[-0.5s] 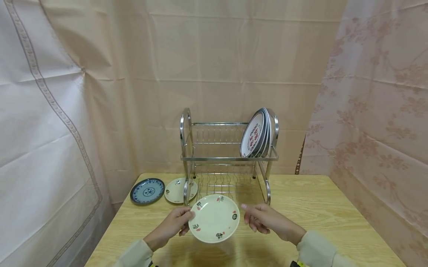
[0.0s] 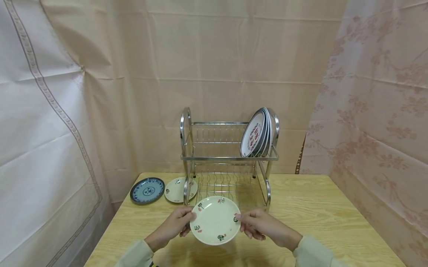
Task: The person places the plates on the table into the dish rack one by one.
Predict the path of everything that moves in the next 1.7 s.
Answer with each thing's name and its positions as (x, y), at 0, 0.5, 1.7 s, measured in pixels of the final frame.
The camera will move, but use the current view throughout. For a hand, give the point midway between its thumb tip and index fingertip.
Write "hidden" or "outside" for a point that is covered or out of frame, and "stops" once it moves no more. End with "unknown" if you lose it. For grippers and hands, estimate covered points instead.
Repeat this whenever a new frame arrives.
cream plate with small colorful motifs: (215, 220) (218, 220) (230, 211)
left hand: (199, 216) (201, 217) (186, 183)
right hand: (241, 224) (241, 224) (252, 215)

